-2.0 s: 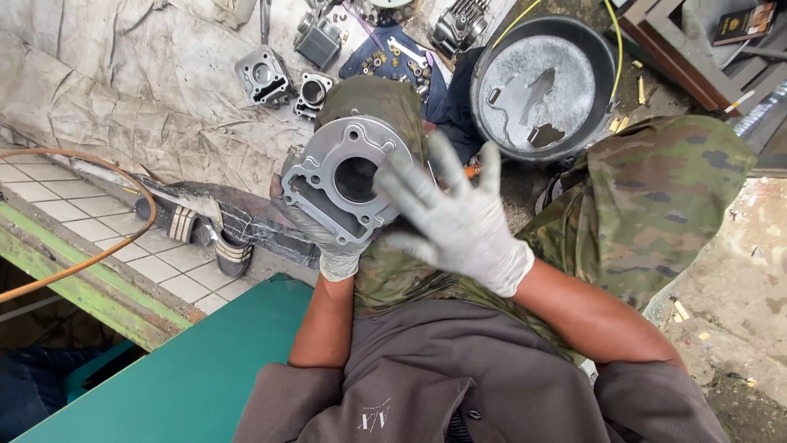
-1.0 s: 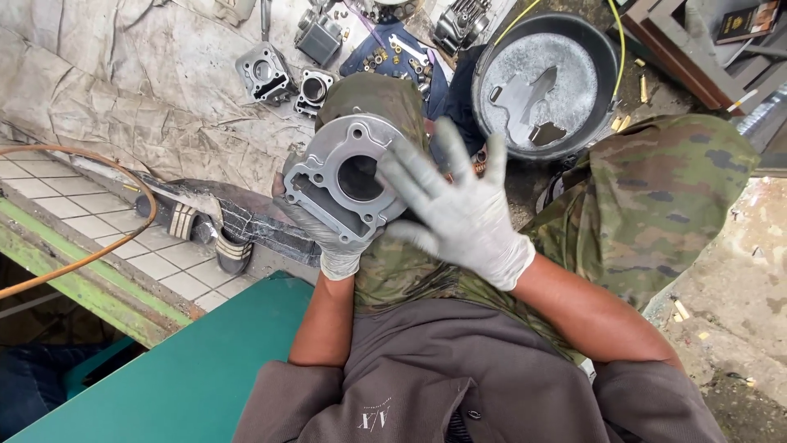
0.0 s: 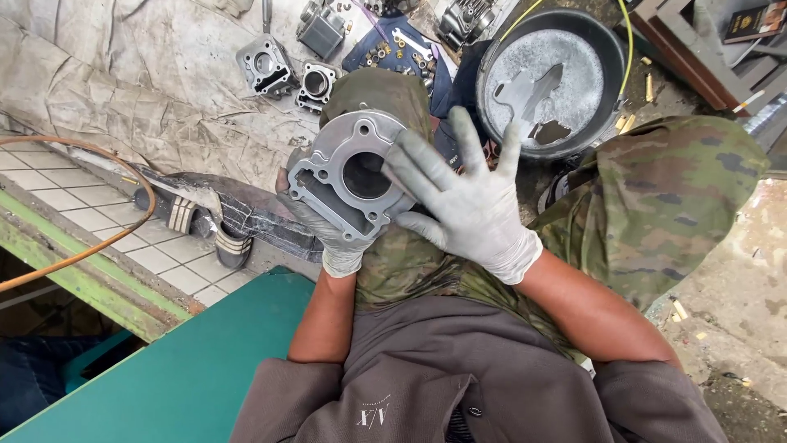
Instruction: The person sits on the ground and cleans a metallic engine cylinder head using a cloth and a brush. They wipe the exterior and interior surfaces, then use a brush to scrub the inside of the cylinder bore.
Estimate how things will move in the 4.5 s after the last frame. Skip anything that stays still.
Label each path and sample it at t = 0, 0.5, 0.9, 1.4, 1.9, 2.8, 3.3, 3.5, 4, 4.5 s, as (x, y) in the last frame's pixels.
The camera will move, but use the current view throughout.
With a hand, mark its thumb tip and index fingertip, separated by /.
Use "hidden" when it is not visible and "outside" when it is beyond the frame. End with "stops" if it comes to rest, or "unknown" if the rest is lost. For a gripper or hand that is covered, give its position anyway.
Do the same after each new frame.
small piece of sandpaper: hidden hidden hidden (405, 173) (380, 222) hidden hidden (391, 213) hidden hidden
left hand: (383, 191)/(292, 166) (325, 179)/(295, 159) (306, 181)/(293, 163) (367, 187)/(290, 167) (346, 190)/(295, 171) (318, 178)/(296, 162) (374, 173)/(292, 166) (384, 172)/(291, 166) (397, 202)/(289, 166) (311, 188)/(297, 163)
right hand: (384, 239)/(377, 164) (378, 278)/(358, 216) (377, 286)/(355, 228) (392, 236)/(385, 156) (378, 286)/(352, 227) (394, 255)/(389, 183) (393, 237)/(387, 174) (388, 271)/(369, 214) (397, 238)/(393, 167) (387, 264)/(369, 198)

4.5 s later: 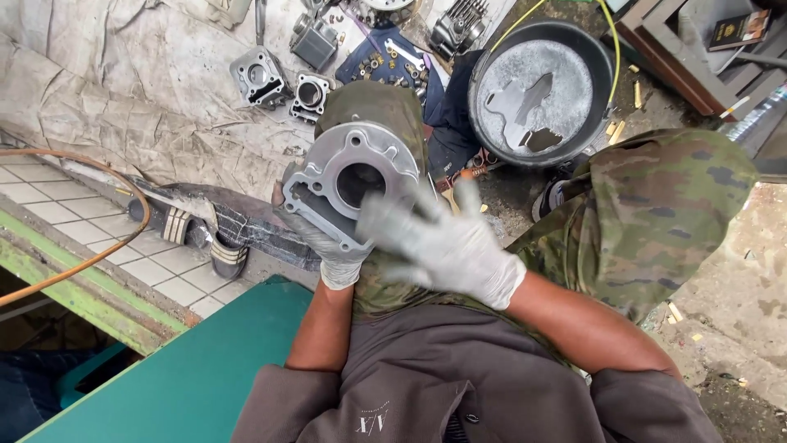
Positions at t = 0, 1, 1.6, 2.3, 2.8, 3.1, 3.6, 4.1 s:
silver engine cylinder block: (352, 183) (355, 181) (355, 182) (357, 177) (369, 182) (383, 194) (370, 191) (346, 171)
left hand: (305, 202)/(290, 177) (352, 199)/(287, 179) (271, 200)/(292, 181) (294, 192)/(315, 172) (303, 186)/(325, 170) (306, 189)/(328, 174) (297, 186)/(303, 167) (363, 226)/(270, 158)
right hand: (382, 277)/(363, 212) (384, 252)/(380, 183) (388, 259)/(376, 200) (406, 212)/(392, 171) (491, 143)/(484, 118) (480, 132)/(473, 109) (437, 149)/(425, 124) (426, 189)/(415, 160)

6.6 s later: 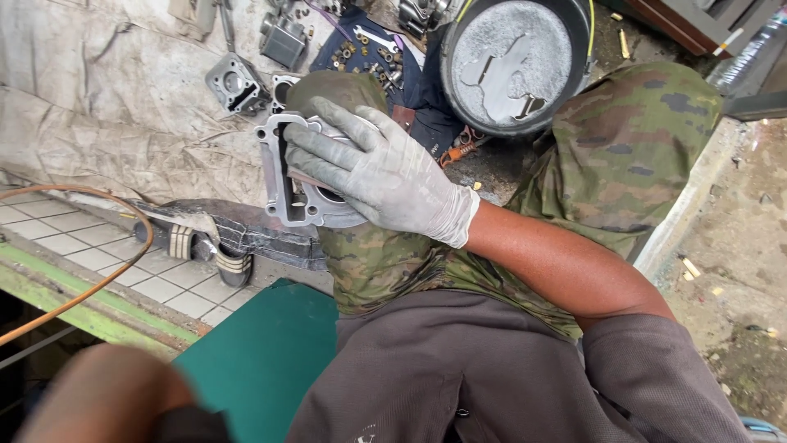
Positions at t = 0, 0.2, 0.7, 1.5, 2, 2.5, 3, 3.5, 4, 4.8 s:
silver engine cylinder block: (320, 172) (328, 172) (326, 152) (331, 150) (331, 153) (332, 153) (330, 156) (343, 153) (347, 151) (335, 148)
right hand: (338, 170)/(290, 157) (343, 176)/(296, 154) (383, 217)/(351, 174) (378, 246)/(350, 174) (372, 242)/(347, 171) (369, 232)/(355, 152) (367, 232)/(349, 154) (353, 198)/(340, 107) (339, 246)/(308, 168) (360, 182)/(342, 107)

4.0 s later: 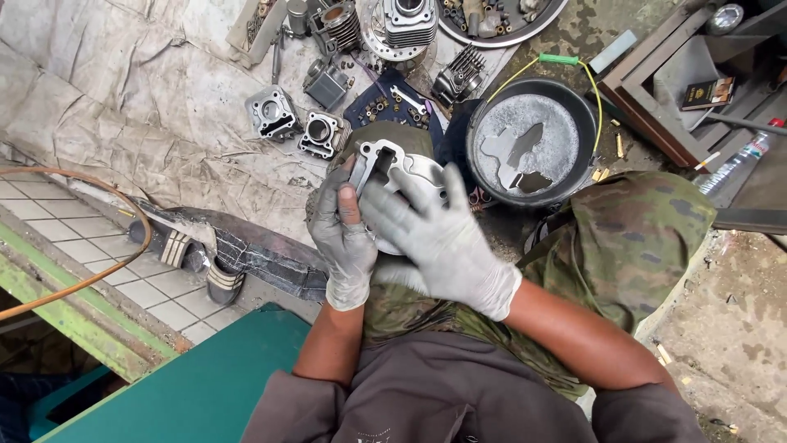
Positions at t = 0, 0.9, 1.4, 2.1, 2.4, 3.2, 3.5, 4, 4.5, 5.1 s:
silver engine cylinder block: (400, 194) (386, 189) (356, 195) (316, 219) (301, 224) (300, 222) (301, 219) (317, 218) (305, 222) (280, 252)
left hand: (344, 188)/(351, 163) (341, 166)/(344, 149) (341, 174)/(324, 152) (300, 202)/(274, 184) (286, 208)/(260, 190) (281, 205)/(256, 192) (285, 203)/(259, 189) (303, 199)/(278, 185) (276, 205)/(253, 192) (236, 243)/(218, 231)
right hand: (372, 278)/(359, 202) (405, 223)/(403, 157) (370, 266)/(360, 193) (349, 289)/(332, 221) (350, 303)/(334, 226) (328, 293)/(310, 226) (330, 293)/(314, 219) (349, 285)/(333, 215) (446, 180)/(447, 172) (461, 214)/(466, 211)

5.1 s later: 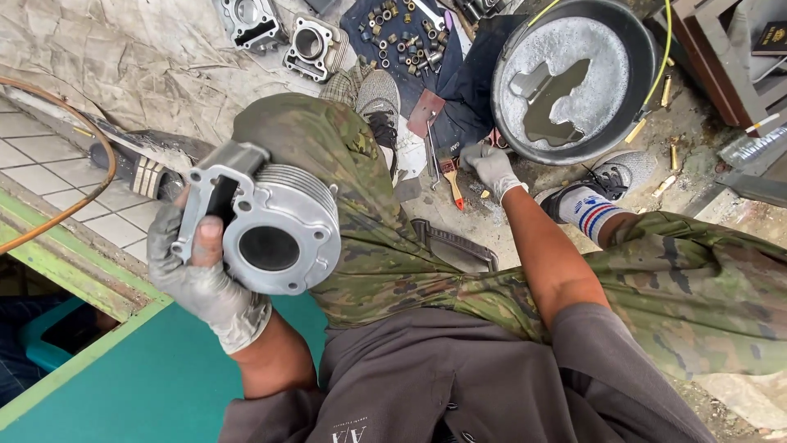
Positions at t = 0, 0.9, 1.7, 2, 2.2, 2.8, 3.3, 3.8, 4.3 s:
silver engine cylinder block: (261, 224) (311, 205) (341, 193) (336, 200) (329, 213) (339, 208) (364, 216) (351, 207) (354, 208)
wooden paintbrush with red-tipped handle: (453, 180) (449, 173) (449, 176) (454, 170) (457, 164) (491, 290) (438, 377) (510, 349) (552, 285)
left hand: (203, 217)/(179, 197) (285, 179)/(251, 156) (317, 172)/(286, 143) (310, 178)/(275, 151) (296, 190)/(266, 165) (302, 189)/(276, 154) (334, 195)/(309, 159) (323, 183)/(296, 151) (324, 187)/(301, 158)
right hand: (467, 158)/(472, 153) (447, 193)/(461, 191) (451, 193)/(461, 189) (462, 184)/(471, 182) (463, 168)/(469, 167) (569, 230)/(552, 245) (420, 325)/(396, 282) (504, 277)/(483, 240) (519, 229)/(514, 200)

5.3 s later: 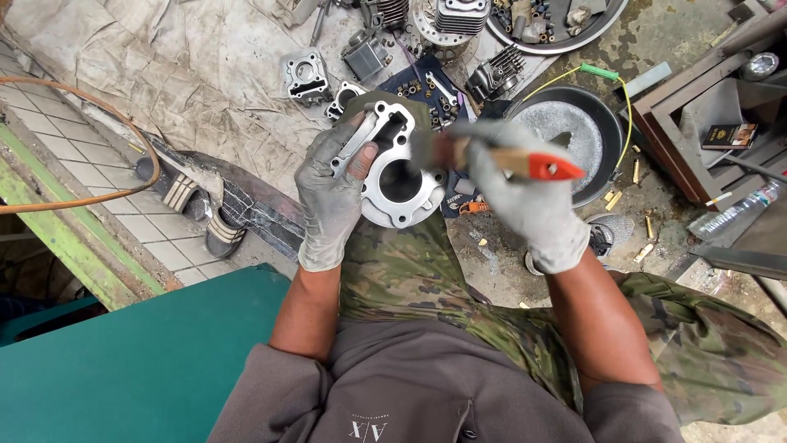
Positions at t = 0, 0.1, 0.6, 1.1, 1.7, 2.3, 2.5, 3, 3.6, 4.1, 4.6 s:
silver engine cylinder block: (393, 167) (391, 168) (388, 167) (394, 168) (389, 167) (391, 165) (392, 164) (389, 166) (384, 168) (382, 169) (339, 183)
wooden paintbrush with red-tipped handle: (498, 158) (530, 123) (506, 150) (484, 122) (459, 162) (464, 218) (433, 238) (533, 158) (514, 194) (545, 123) (467, 229)
left hand: (376, 144)/(361, 121) (375, 145)/(361, 122) (367, 143)/(355, 117) (341, 139)/(361, 121) (335, 136)/(355, 120) (337, 133)/(358, 118) (338, 129)/(359, 117) (341, 131)/(359, 119) (369, 143)/(356, 123) (360, 142)/(348, 120) (310, 162)/(295, 141)
right hand: (474, 136)/(456, 116) (492, 114)/(478, 94) (462, 153)/(448, 133) (455, 109)/(437, 95) (441, 149)/(425, 145) (433, 198)/(416, 182) (405, 232)/(384, 208) (504, 154)/(499, 134) (481, 193)/(470, 180) (504, 124)/(509, 119) (462, 213)/(473, 215)

